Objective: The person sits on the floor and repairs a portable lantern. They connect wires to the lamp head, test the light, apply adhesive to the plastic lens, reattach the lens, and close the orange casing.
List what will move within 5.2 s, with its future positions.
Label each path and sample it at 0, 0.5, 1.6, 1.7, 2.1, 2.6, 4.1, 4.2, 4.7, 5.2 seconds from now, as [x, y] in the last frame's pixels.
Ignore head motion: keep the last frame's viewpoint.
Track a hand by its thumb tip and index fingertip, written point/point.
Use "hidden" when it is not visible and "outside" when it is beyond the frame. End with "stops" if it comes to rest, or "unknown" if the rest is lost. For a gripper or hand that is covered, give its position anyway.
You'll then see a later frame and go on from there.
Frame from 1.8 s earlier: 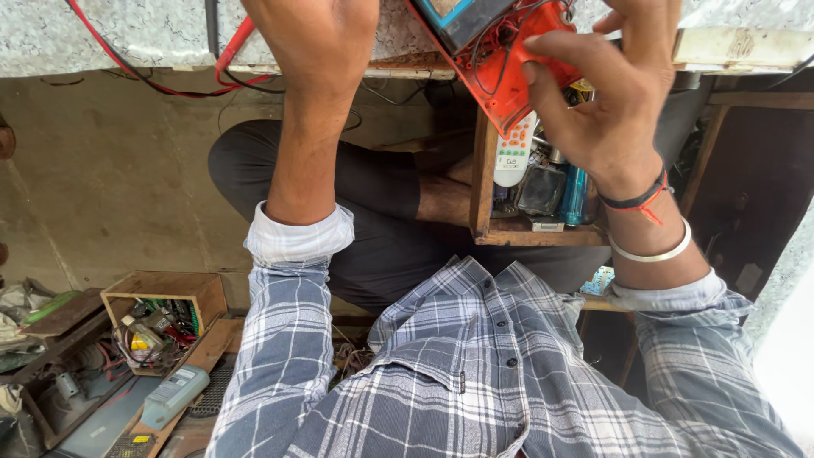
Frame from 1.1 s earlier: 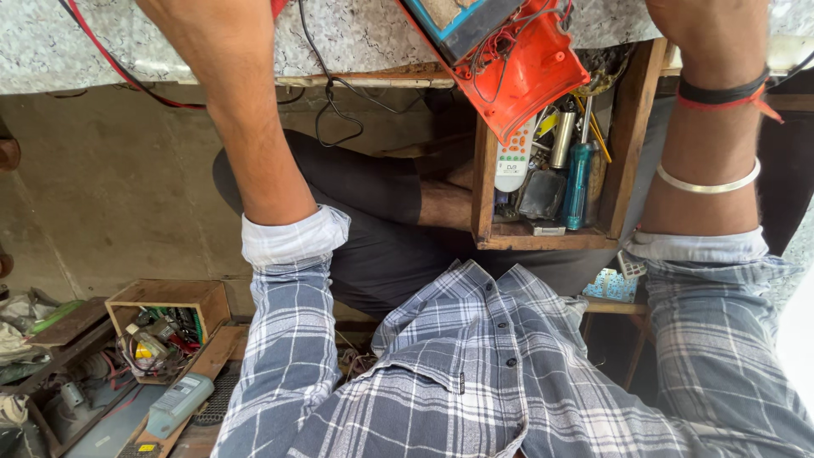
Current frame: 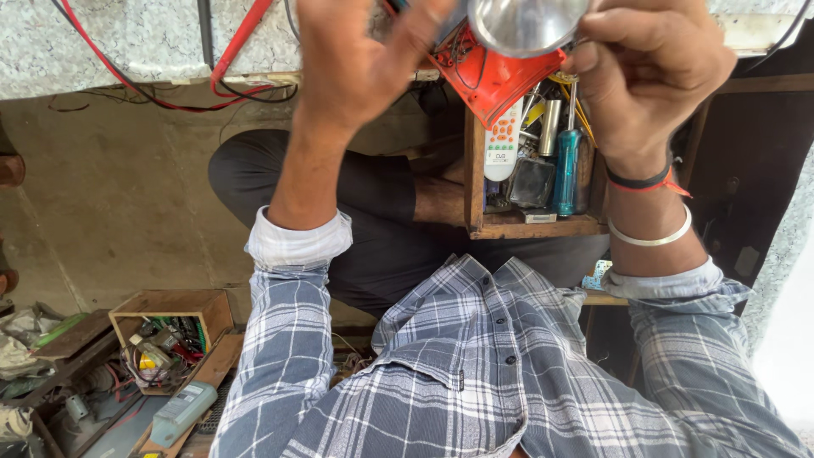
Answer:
silver reflector lamp head: [525, 19] [506, 17] [512, 17] [521, 10] outside stops
black power adapter with cable: hidden hidden hidden hidden hidden [242, 36] [403, 117] [405, 114] [402, 89] [396, 94]
right hand: [582, 38]/[596, 21] [562, 45]/[563, 5] unknown

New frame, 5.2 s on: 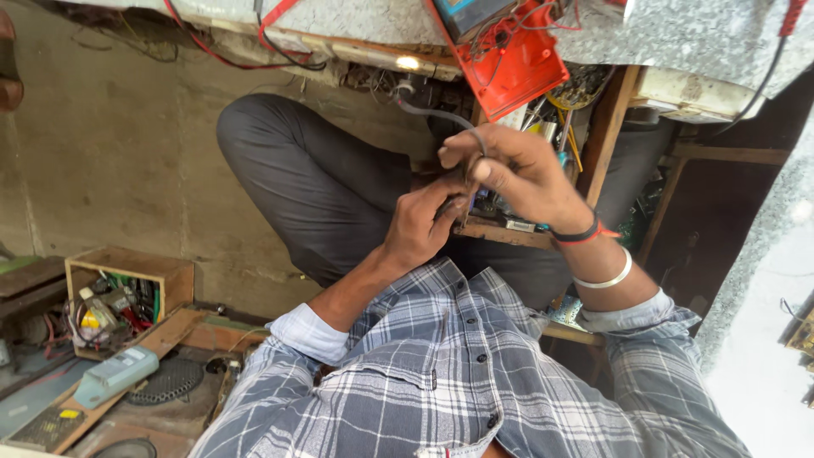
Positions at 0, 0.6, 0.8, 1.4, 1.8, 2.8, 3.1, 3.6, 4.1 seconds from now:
silver reflector lamp head: outside outside outside outside outside outside [506, 2] [506, 3] [507, 9]
small dark wired switch: hidden hidden hidden hidden hidden hidden [566, 62] [577, 36] [589, 25]
left hand: [465, 198]/[463, 187] [404, 145]/[433, 160] [416, 154]/[428, 153] [343, 105]/[332, 77] [440, 29]/[442, 5] [515, 62]/outside [519, 64]/outside [523, 67]/outside [520, 69]/outside
right hand: [477, 166]/[451, 144] [477, 190]/[469, 172] [483, 184]/[472, 167] [524, 137]/[522, 129] [602, 56]/[637, 22] outside [567, 64]/[563, 25] [562, 42]/[582, 16] [568, 32]/[596, 22]

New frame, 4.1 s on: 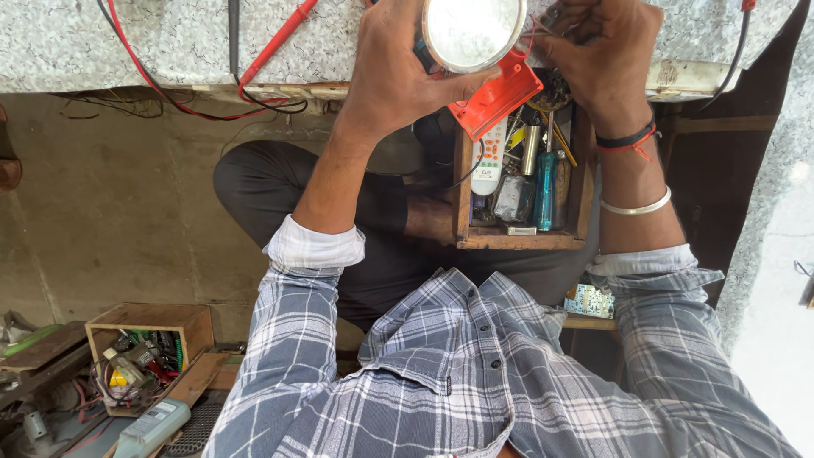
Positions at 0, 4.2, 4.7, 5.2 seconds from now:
silver reflector lamp head: [473, 23] [467, 42] [479, 51] [477, 57]
small dark wired switch: [556, 22] [577, 31] [577, 36] [573, 44]
left hand: [496, 78]/outside [478, 78]/[472, 24] [471, 60]/[458, 39] [460, 52]/[455, 48]
right hand: [536, 32]/[562, 18] [591, 31]/[591, 12] [612, 27]/[596, 24] [602, 27]/[591, 24]

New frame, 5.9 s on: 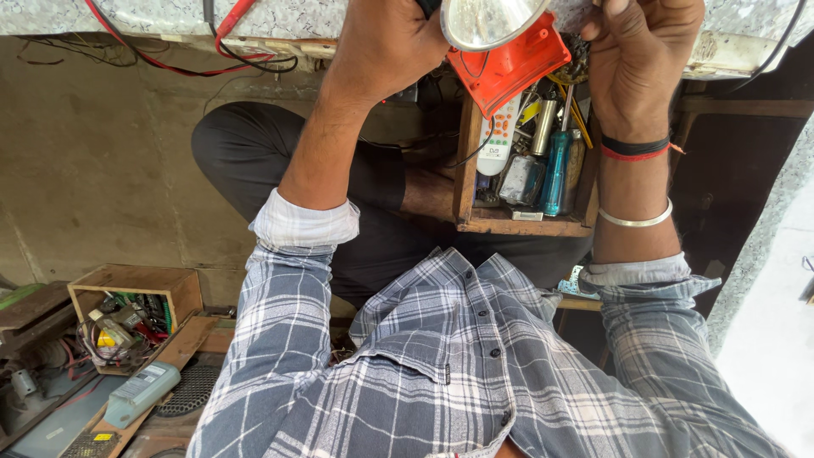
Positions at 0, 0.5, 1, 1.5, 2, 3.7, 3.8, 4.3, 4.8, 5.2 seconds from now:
silver reflector lamp head: [493, 17] [491, 20] [487, 22] [492, 19] [489, 20] hidden [508, 46] [506, 68] [525, 87] [542, 98]
small dark wired switch: hidden hidden [597, 18] hidden hidden [605, 65] [595, 65] hidden hidden hidden
left hand: [468, 3]/[460, 9] [469, 2]/[453, 17] [470, 4]/[448, 22] [475, 5]/[457, 10] [470, 6]/[453, 18] unknown
right hand: outside outside outside outside outside [614, 85]/[698, 5] [600, 89]/[718, 3] [577, 79]/[744, 10] [563, 77]/[611, 44] [550, 75]/[618, 40]

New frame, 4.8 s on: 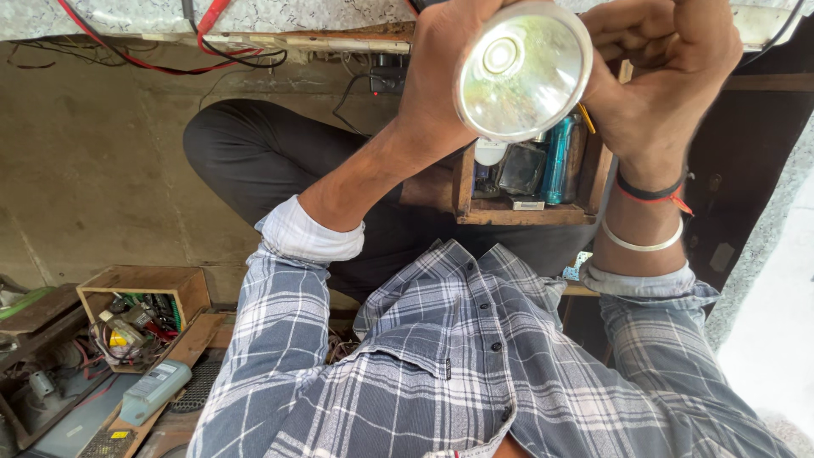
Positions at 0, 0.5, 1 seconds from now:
silver reflector lamp head: [523, 71] [540, 83] [550, 68]
left hand: [561, 87]/[534, 26] [574, 69]/[519, 35] [578, 64]/[544, 11]
right hand: [562, 58]/[612, 22] [549, 57]/[619, 16] [561, 73]/[592, 35]

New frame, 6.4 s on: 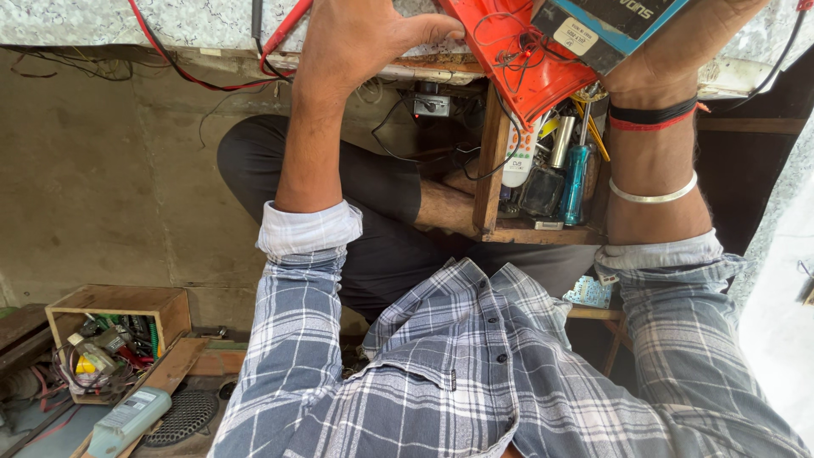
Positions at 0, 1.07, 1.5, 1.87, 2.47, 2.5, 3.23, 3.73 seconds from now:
orange lantern casing: [521, 53] [521, 53] [521, 53] [521, 53] [552, 64] [559, 66] [562, 85] [564, 88]

